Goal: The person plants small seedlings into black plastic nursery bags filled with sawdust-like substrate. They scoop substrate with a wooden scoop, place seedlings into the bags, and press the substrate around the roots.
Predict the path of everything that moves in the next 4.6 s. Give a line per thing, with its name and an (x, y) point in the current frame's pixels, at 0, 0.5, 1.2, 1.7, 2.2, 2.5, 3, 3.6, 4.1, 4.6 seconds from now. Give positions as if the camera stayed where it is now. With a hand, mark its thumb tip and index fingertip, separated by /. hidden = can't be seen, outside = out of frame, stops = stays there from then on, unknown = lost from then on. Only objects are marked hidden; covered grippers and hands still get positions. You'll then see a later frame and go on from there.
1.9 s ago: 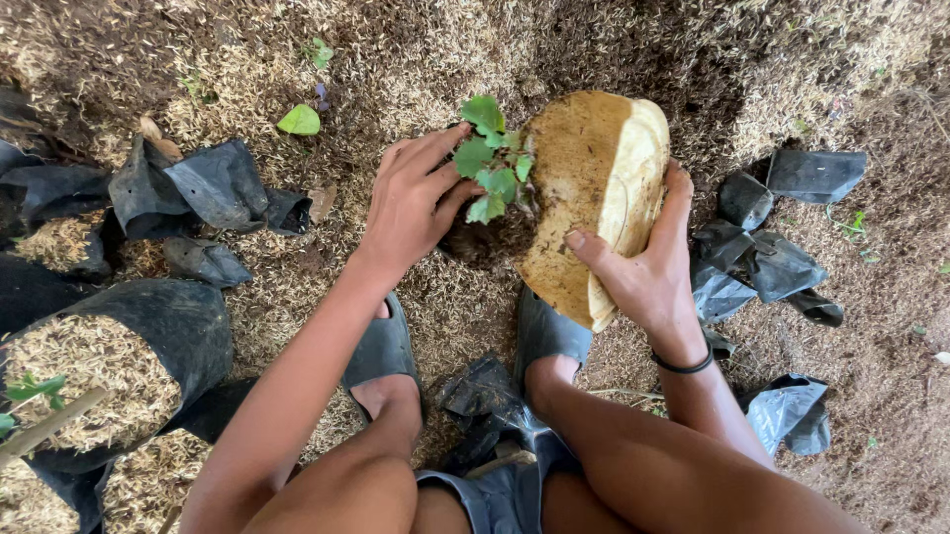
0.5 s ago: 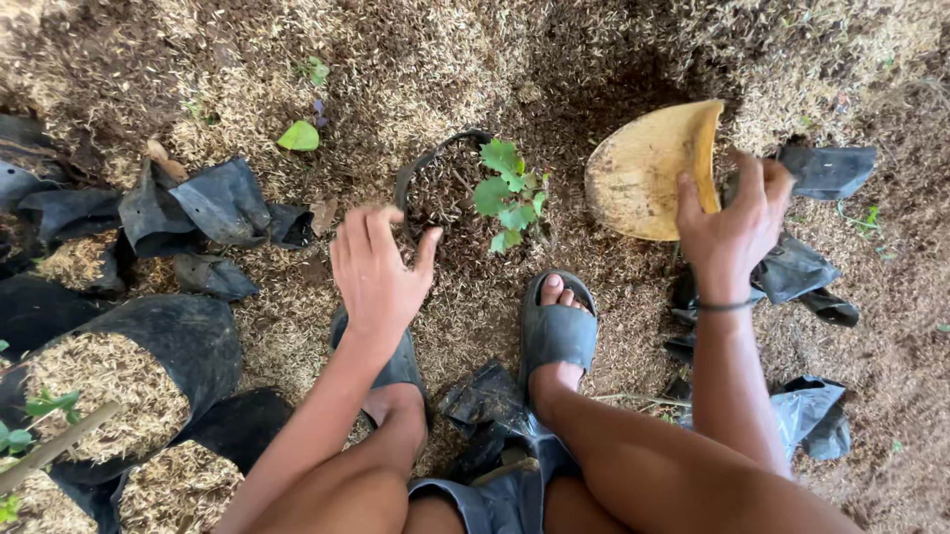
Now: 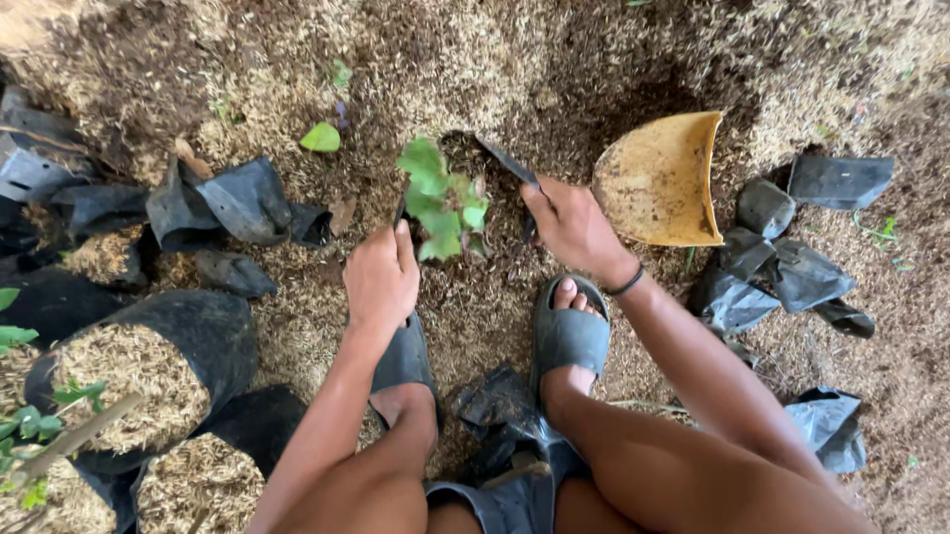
black nursery bag with seedling: (466, 203) (471, 198) (456, 206) (448, 211) (453, 213) (457, 209) (460, 178) (451, 176) stops
left hand: (402, 216)/(398, 242) (419, 221)/(406, 240) (459, 238)/(446, 213) (448, 240)/(444, 228) (440, 238)/(445, 231) (448, 238)/(442, 230) (411, 164)/(428, 136) (414, 245)/(400, 210) (417, 224)/(401, 187) (408, 204)/(400, 169)
right hand: (537, 185)/(548, 207) (475, 262)/(498, 210) (497, 213)/(488, 194) (476, 232)/(476, 217) (478, 243)/(483, 229) (479, 240)/(480, 225) (476, 189)/(455, 140) outside (359, 90)/outside (463, 94)/(449, 41)

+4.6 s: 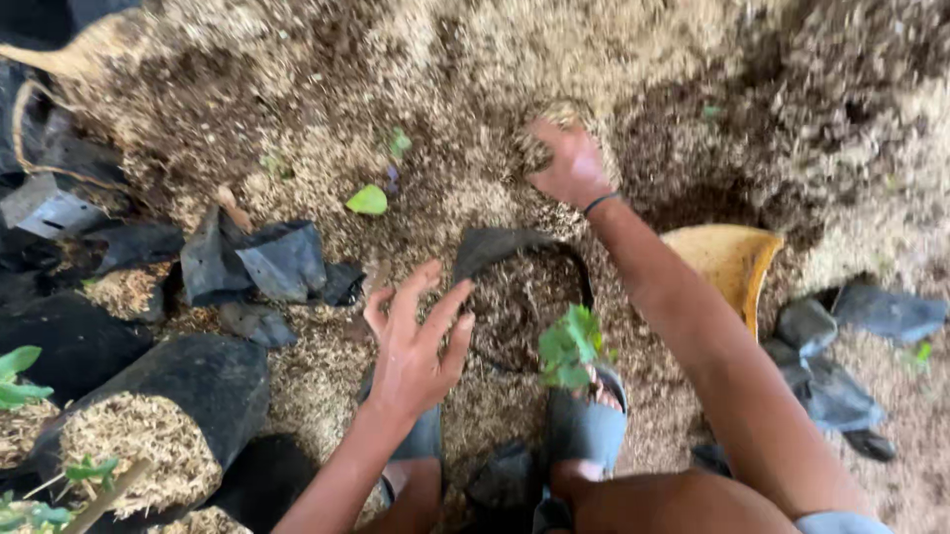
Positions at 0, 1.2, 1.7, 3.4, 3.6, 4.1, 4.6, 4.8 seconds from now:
black nursery bag with seedling: (521, 300) (523, 318) (521, 309) (428, 342) (467, 318) (492, 310) (497, 306) (506, 297)
left hand: (466, 322)/(464, 289) (497, 297)/(520, 267) (475, 313)/(507, 286) (403, 373)/(409, 345) (429, 369)/(440, 334) (459, 342)/(467, 305) (471, 325)/(478, 292) (471, 345)/(477, 311)
right hand: (527, 177)/(521, 128) (556, 333)/(536, 275) (581, 333)/(574, 304) (463, 363)/(435, 328) (522, 357)/(490, 314) (536, 362)/(540, 330) (562, 333)/(539, 311) (577, 240)/(570, 200)

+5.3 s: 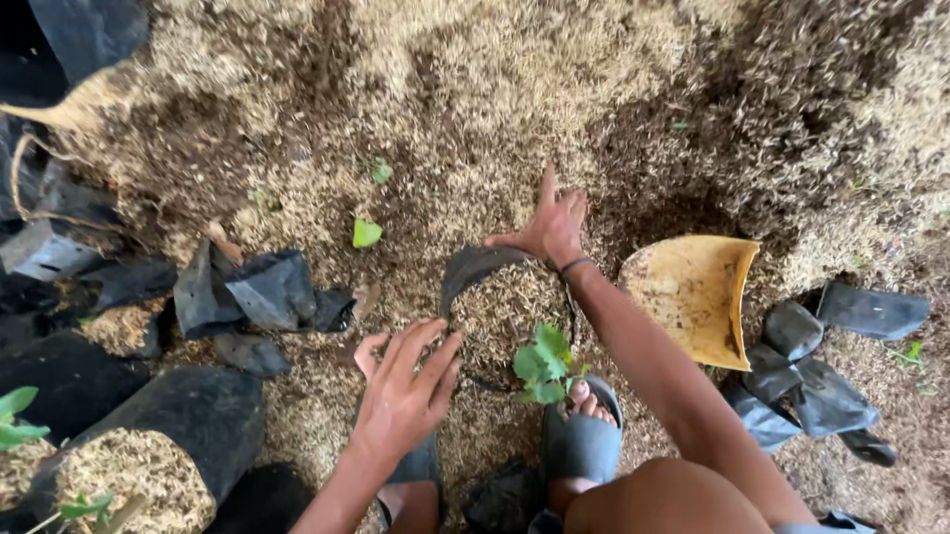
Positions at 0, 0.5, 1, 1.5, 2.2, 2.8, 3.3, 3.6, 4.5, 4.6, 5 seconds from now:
black nursery bag with seedling: (508, 319) (508, 319) (513, 343) (513, 347) (531, 334) (539, 348) (537, 381) (528, 407) (528, 407) (521, 392) (532, 387)
left hand: (455, 366)/(459, 336) (462, 363)/(469, 336) (469, 370)/(471, 336) (487, 362)/(510, 323) (501, 338)/(525, 295) (506, 382)/(513, 357) (507, 324)/(543, 293) (505, 364)/(494, 320) (472, 329)/(446, 330) (469, 324)/(451, 344) (470, 320)/(456, 333)
right hand: (496, 243)/(558, 169) (561, 243)/(576, 209) (531, 354)/(509, 304) (543, 388)/(512, 354) (590, 349)/(580, 319) (587, 391)/(584, 362) (570, 362)/(573, 327) (583, 378)/(593, 325) (593, 329)/(605, 317) (580, 324)/(587, 333) (598, 321)/(610, 348)

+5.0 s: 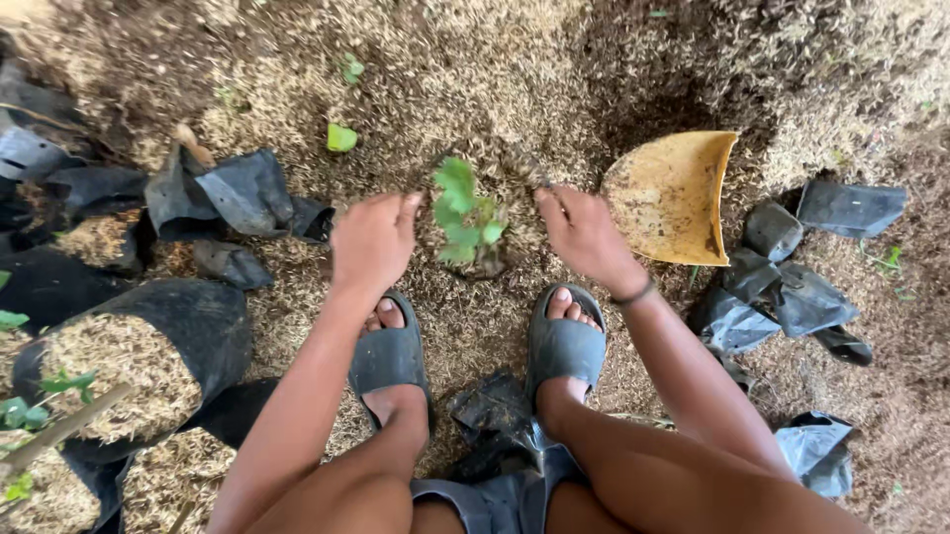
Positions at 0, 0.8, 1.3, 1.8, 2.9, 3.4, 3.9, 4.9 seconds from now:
black nursery bag with seedling: (477, 211) (472, 218) (470, 219) (439, 231) (407, 221) (390, 208) (386, 212) (377, 191)
left hand: (416, 191)/(405, 214) (411, 210)/(404, 226) (480, 271)/(459, 200) (448, 244)/(450, 218) (432, 231)/(443, 214) (413, 235)/(412, 206) (415, 242)/(404, 211) (400, 229)/(385, 195)
right hand: (549, 197)/(563, 227) (545, 216)/(550, 233) (508, 266)/(515, 236) (492, 234)/(486, 214) (475, 251)/(466, 212) (517, 238)/(486, 191) (505, 245)/(485, 175) (508, 229)/(477, 152)

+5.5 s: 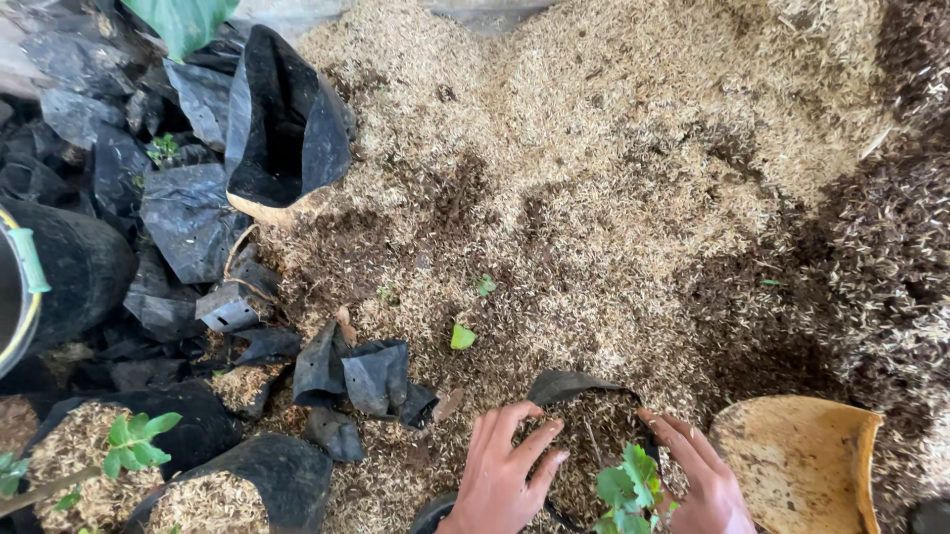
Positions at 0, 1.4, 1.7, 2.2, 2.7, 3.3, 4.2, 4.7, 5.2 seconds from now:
black nursery bag with seedling: (586, 449) (587, 452) (586, 453) (582, 452) (588, 443) (571, 428) (566, 401) (560, 417) (562, 454)
left hand: (564, 463)/(553, 429) (557, 457)/(556, 428) (556, 460)/(554, 431) (555, 458)/(552, 429) (556, 450)/(551, 421) (545, 434)/(538, 404) (539, 418)/(528, 392) (533, 430)/(525, 402) (525, 455)/(526, 429)
right hand: (658, 483)/(646, 412) (638, 476)/(635, 423) (637, 473)/(632, 425) (632, 469)/(631, 424) (635, 466)/(633, 417) (626, 453)/(624, 401) (630, 419)/(626, 371) (629, 436)/(620, 384) (618, 464)/(625, 424)

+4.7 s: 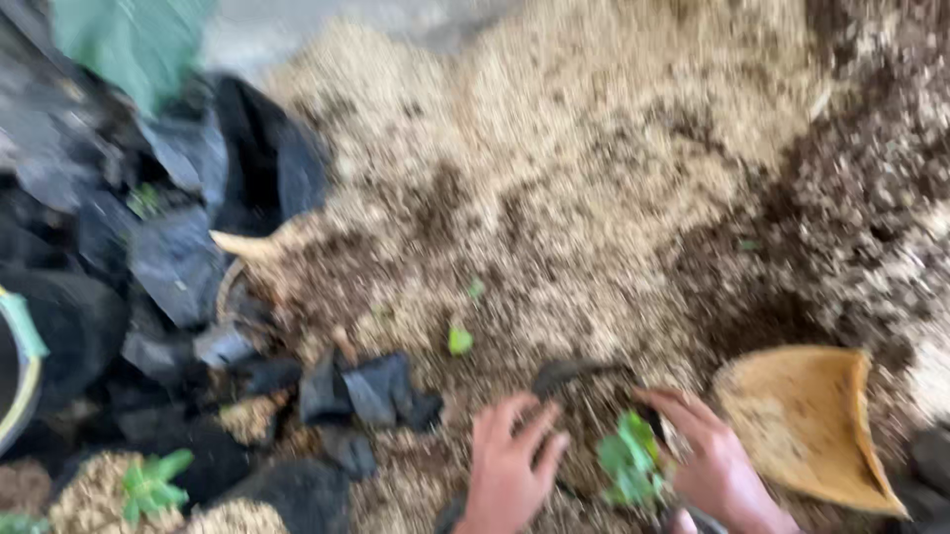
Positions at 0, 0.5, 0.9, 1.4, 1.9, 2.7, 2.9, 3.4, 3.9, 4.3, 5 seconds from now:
black nursery bag with seedling: (589, 433) (595, 470) (591, 469) (590, 471) (583, 467) (583, 467) (583, 467) (583, 467) (583, 467) (586, 440) (581, 447)
left hand: (562, 448)/(551, 420) (556, 474)/(555, 448) (551, 470)/(555, 446) (554, 472)/(554, 445) (545, 486)/(540, 451) outside outside outside (537, 432)/(547, 405) (554, 452)/(559, 417) (553, 428)/(552, 428)
right hand: (659, 449)/(645, 397) (651, 479)/(654, 437) (652, 482)/(645, 441) (643, 480)/(637, 438) (685, 463)/(684, 442) (680, 469)/(678, 436) (680, 467)/(680, 433) (678, 457)/(677, 421) (643, 477)/(637, 434) (612, 461)/(612, 419) (593, 500)/(609, 478)

